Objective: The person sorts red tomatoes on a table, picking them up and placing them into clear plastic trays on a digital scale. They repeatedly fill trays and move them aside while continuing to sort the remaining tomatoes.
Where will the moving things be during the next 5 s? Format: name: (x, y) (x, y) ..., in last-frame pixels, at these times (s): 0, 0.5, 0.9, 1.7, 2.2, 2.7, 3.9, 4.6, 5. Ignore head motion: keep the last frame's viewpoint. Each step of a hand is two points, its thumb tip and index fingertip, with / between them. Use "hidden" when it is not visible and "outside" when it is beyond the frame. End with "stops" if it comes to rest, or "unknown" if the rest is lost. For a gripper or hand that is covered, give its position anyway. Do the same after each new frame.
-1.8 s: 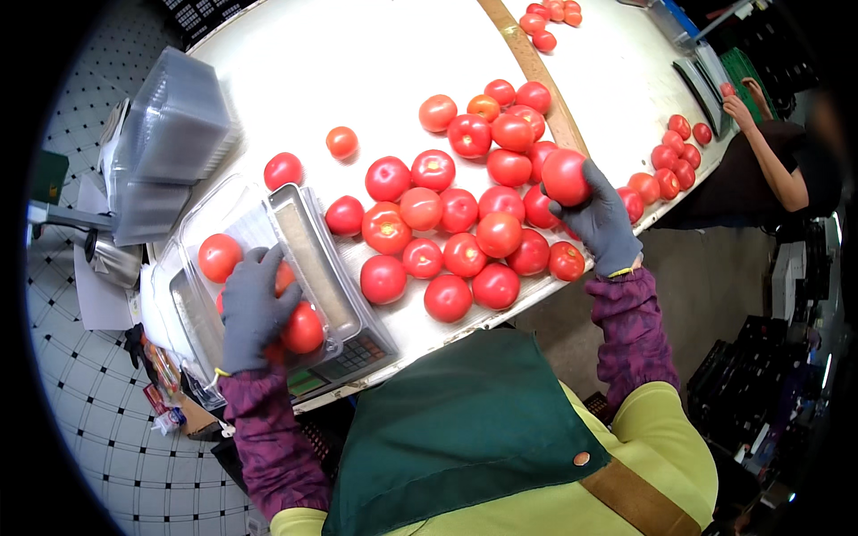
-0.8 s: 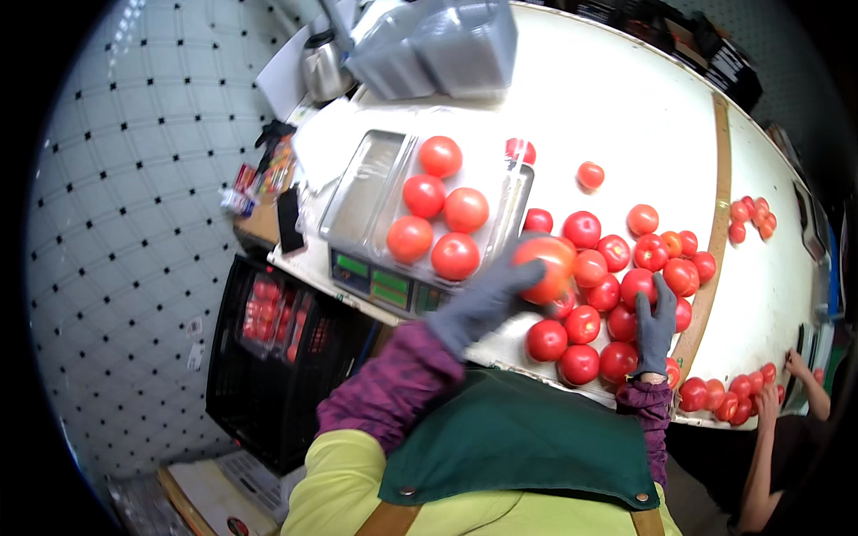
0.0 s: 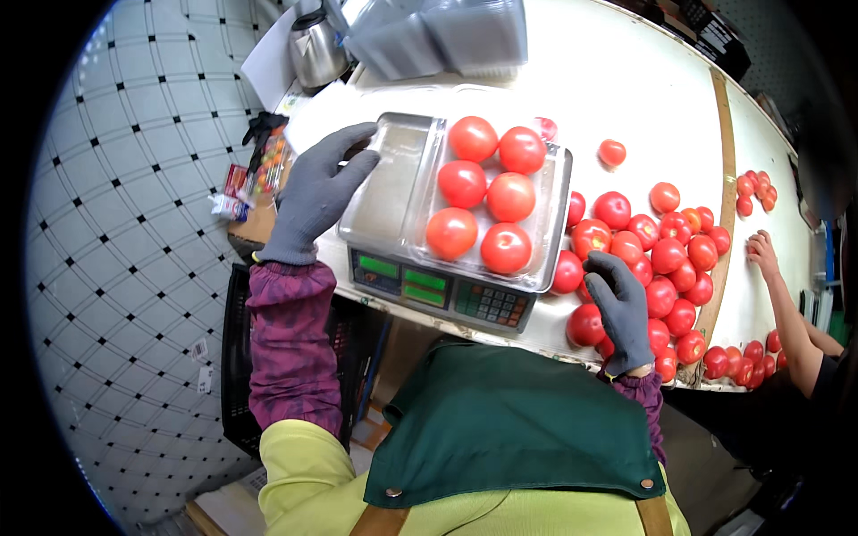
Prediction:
orange-red tomato: hidden hidden (603, 284) (642, 289) (616, 289) (610, 271) (609, 268) (600, 265) (607, 270)
small orange tomato: (689, 220) (689, 220) (689, 220) (689, 220) (689, 220) (706, 211) (813, 293) stops
pale red tomato: (664, 197) (664, 197) (664, 197) (664, 197) (664, 197) (664, 197) (744, 244) (728, 329) (769, 326)
left hand: (371, 155)/(369, 128) (476, 161)/(482, 127) (523, 166)/(512, 131) (565, 230)/(596, 190) (620, 301)/(626, 280) (611, 292)/(613, 257) (613, 282)/(620, 259) (603, 280)/(612, 249) (603, 284)/(615, 243)
right hand: (589, 279)/(592, 257) (568, 307)/(573, 289) (591, 307)/(610, 285) (662, 282)/(634, 271) (712, 253)/(709, 253) (693, 232)/(690, 206) (753, 242)/(732, 216) (732, 322)/(722, 309) (736, 320)/(724, 308)

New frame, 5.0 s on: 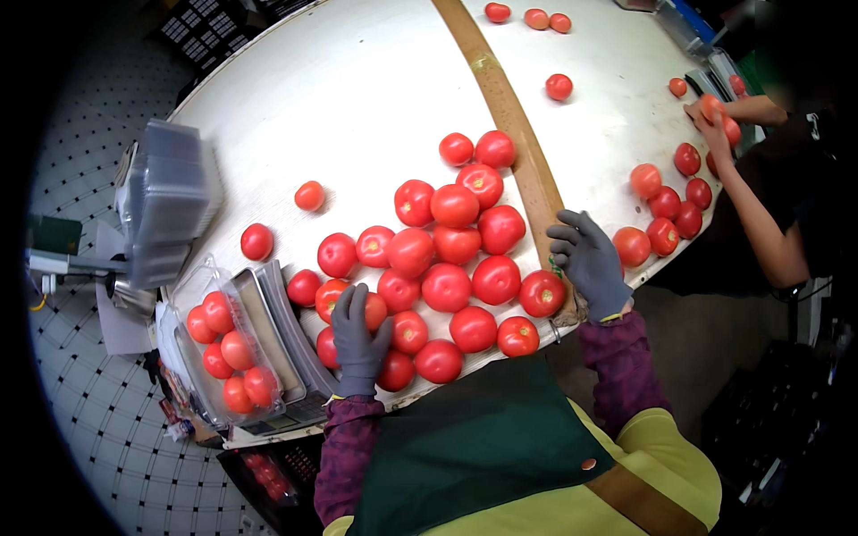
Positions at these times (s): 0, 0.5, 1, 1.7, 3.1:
orange-red tomato: (369, 314) (338, 355) (353, 381) (411, 333) (363, 313)
round red tomato: (454, 206) (450, 208) (468, 329) (438, 371) (463, 405)
left hand: (385, 320)/(357, 285) (306, 352)/(339, 340) (328, 372)/(345, 357) (400, 355)/(432, 365) (413, 388)/(408, 360)
right hand: (586, 216)/(562, 212) (462, 224)/(432, 193) (471, 303)/(456, 310) (443, 395)/(417, 347) (446, 388)/(429, 361)

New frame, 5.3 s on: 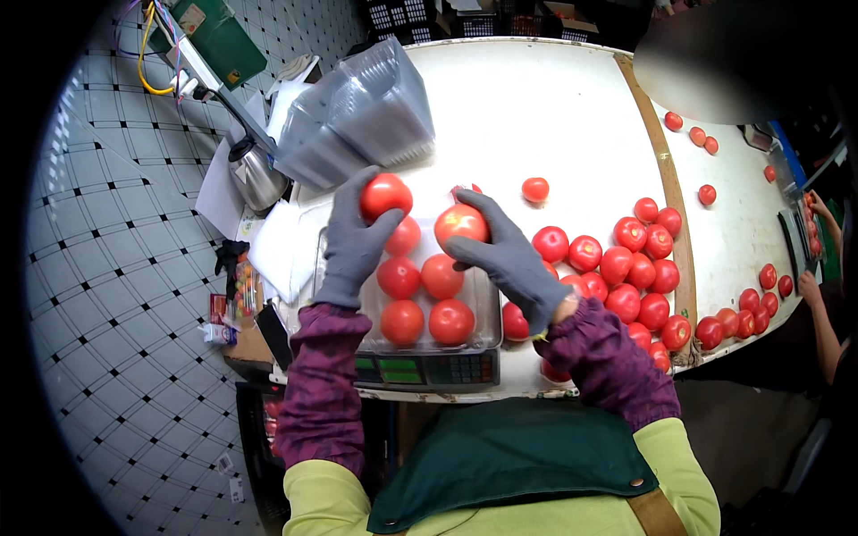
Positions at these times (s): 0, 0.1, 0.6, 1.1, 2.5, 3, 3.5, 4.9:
large red tomato: (386, 197) (414, 190) (427, 201) stops
orange-red tomato: (572, 291) (572, 291) (572, 291) (572, 291) (572, 291) (572, 291) (585, 284) (556, 306)
round red tomato: (461, 228) (449, 228) (442, 236) (435, 231) (450, 236) stops
large orange-red tomato: (401, 236) (401, 236) (401, 236) (393, 230) (400, 236) (391, 226) (357, 240) (337, 295)
medium red tomato: (584, 326) (584, 326) (584, 326) (584, 326) (584, 326) (584, 326) (584, 326) (606, 323)
left hand: (397, 213)/(376, 173) (413, 209)/(416, 169) (403, 245)/(391, 205) (391, 250)/(387, 201) (306, 263)/(297, 240) (402, 244)/(396, 189) (350, 228)/(360, 206) (308, 264)/(344, 254)
right hand: (461, 246)/(459, 212) (447, 237)/(450, 209) (485, 324)/(487, 310) (443, 259)/(453, 246) (475, 360)/(473, 363) (526, 367)/(533, 359) (584, 284)/(588, 264) (626, 308)/(598, 302)

